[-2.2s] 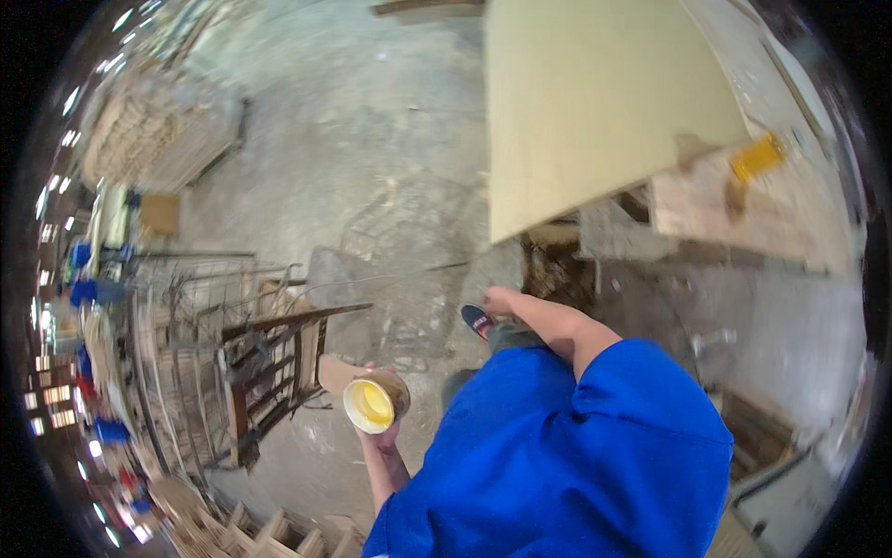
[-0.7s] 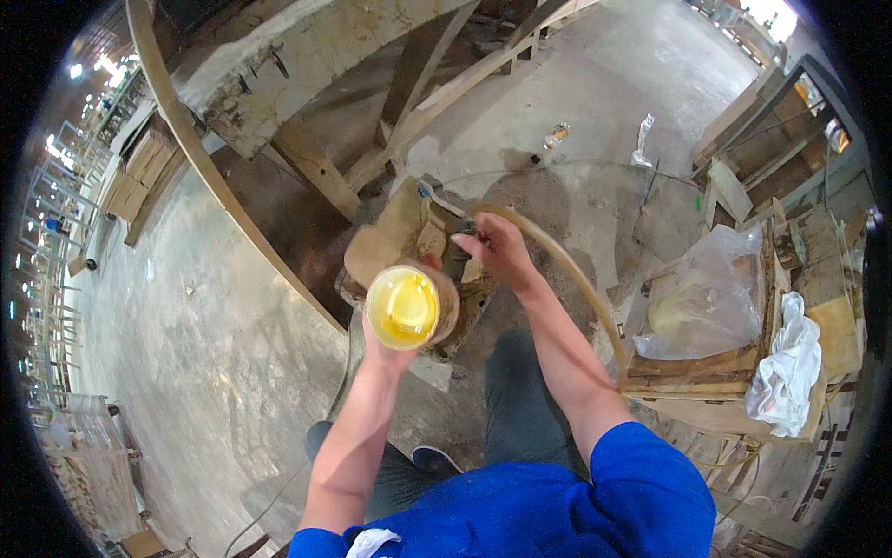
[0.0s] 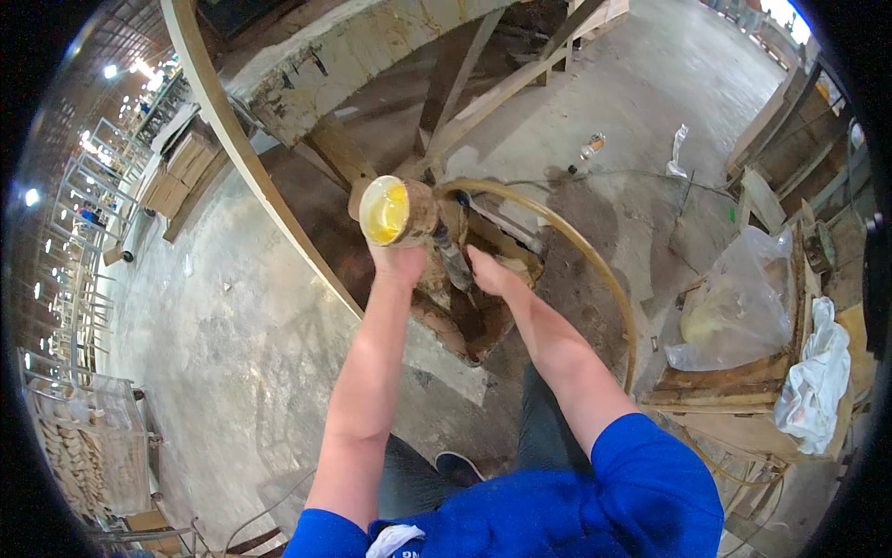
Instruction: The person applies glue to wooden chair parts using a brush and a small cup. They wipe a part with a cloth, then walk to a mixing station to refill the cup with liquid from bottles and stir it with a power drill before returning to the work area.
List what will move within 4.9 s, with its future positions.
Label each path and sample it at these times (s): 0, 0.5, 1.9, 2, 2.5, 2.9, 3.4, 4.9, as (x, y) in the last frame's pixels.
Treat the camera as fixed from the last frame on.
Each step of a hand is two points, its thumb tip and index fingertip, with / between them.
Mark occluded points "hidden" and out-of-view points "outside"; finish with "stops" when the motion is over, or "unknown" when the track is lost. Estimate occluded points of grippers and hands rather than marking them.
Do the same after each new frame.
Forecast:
small paper glue cup: (394, 211) (381, 201) (365, 331) (381, 351) (420, 349) (436, 345) (441, 353) (444, 354)
pneumatic drill with mixing bit: (449, 254) (421, 268) (550, 235) (542, 234) (458, 291) (431, 295) (407, 301) (392, 323)
flat wooden paddle: (358, 199) (338, 247) (319, 346) (336, 365) (372, 354) (388, 349) (398, 348) (400, 343)
left hand: (375, 204)/(395, 186) (347, 225)/(382, 213) (337, 338)/(347, 320) (352, 348)/(358, 334) (385, 345)/(394, 335) (401, 340)/(412, 329) (414, 342)/(429, 334) (418, 339)/(428, 333)
right hand: (462, 243)/(450, 244) (441, 290)/(436, 276) (535, 231)/(511, 213) (601, 224)/(505, 194) (476, 295)/(426, 267) (436, 303)/(408, 278) (421, 316)/(380, 296) (400, 341)/(377, 309)

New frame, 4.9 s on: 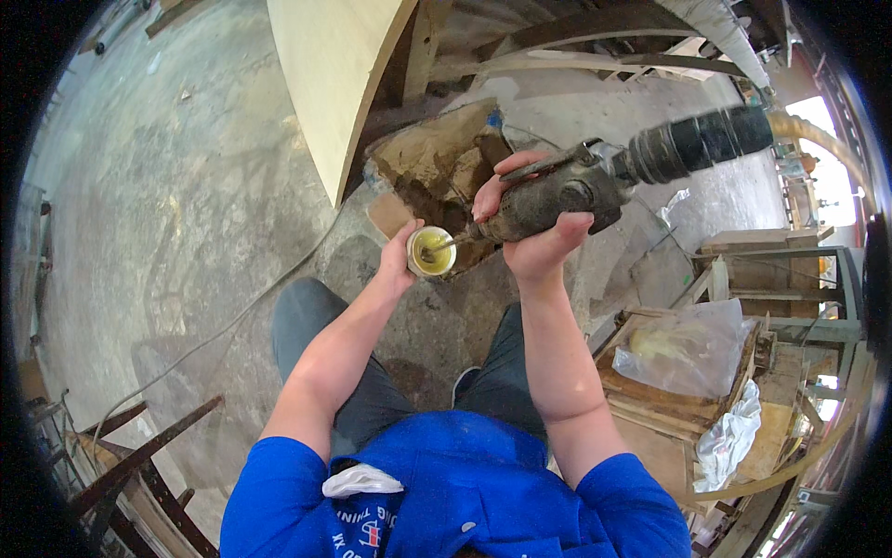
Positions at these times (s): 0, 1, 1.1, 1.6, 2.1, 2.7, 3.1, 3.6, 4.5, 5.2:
pneumatic drill with mixing bit: (564, 195) (571, 194) (570, 191) (567, 193) (559, 191) (553, 192) (554, 198) (556, 201) (549, 210) (541, 201)
right hand: (596, 225)/(500, 164) (603, 222)/(506, 164) (599, 223)/(505, 164) (592, 224)/(502, 164) (578, 214)/(495, 162) (567, 212)/(487, 166) (568, 218)/(490, 170) (575, 224)/(490, 173) (550, 251)/(489, 163) (543, 241)/(482, 167)

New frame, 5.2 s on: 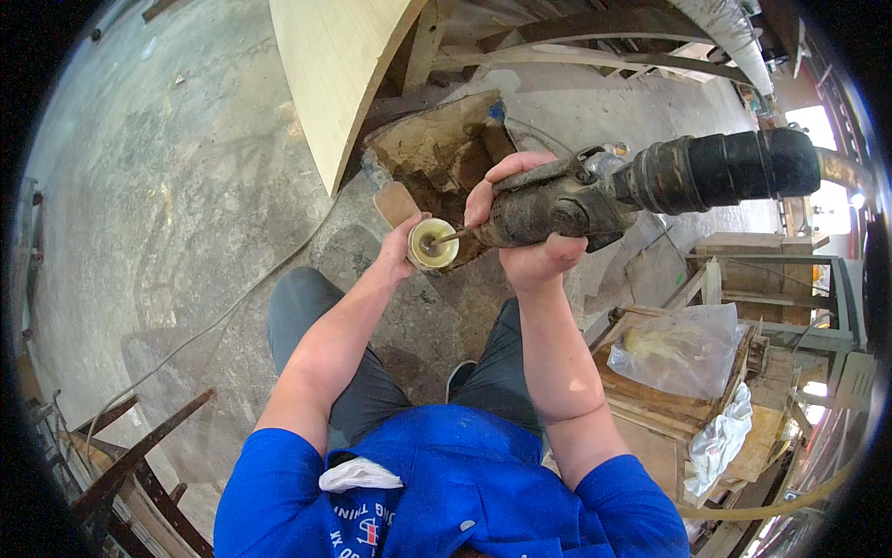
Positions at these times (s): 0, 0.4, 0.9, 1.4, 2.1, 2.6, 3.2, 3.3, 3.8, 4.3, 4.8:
right hand: (568, 251)/(499, 166) (573, 255)/(502, 167) (571, 251)/(509, 168) (582, 235)/(500, 165) (578, 230)/(497, 162) (575, 234)/(495, 162) (562, 242)/(503, 164) (562, 241)/(507, 164) unknown

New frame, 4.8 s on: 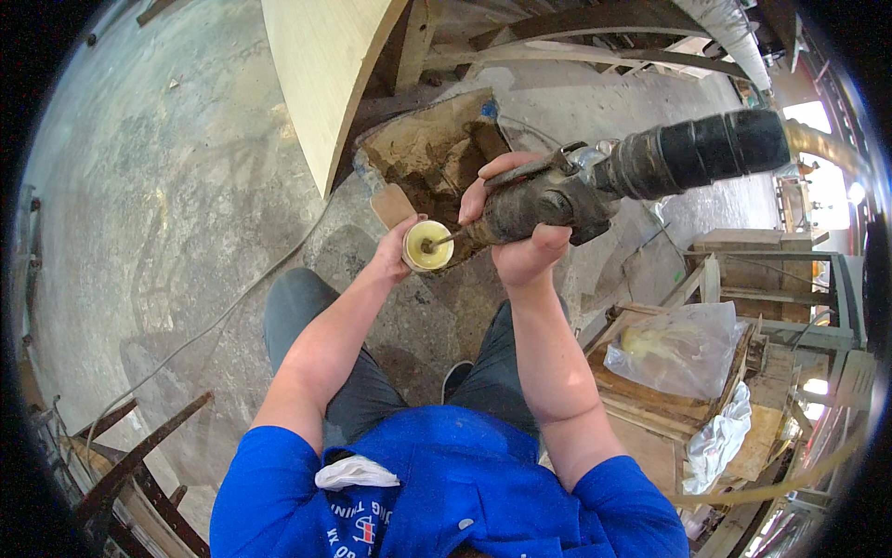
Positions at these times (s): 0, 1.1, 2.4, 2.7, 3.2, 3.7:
pneumatic drill with mixing bit: (549, 202) (548, 218) (550, 221) (550, 224) (537, 235) (533, 230)
right hand: (564, 230)/(487, 165) (539, 256)/(492, 169) (567, 257)/(484, 179) (546, 266)/(493, 168) (534, 276)/(476, 188) (521, 280)/(476, 183)

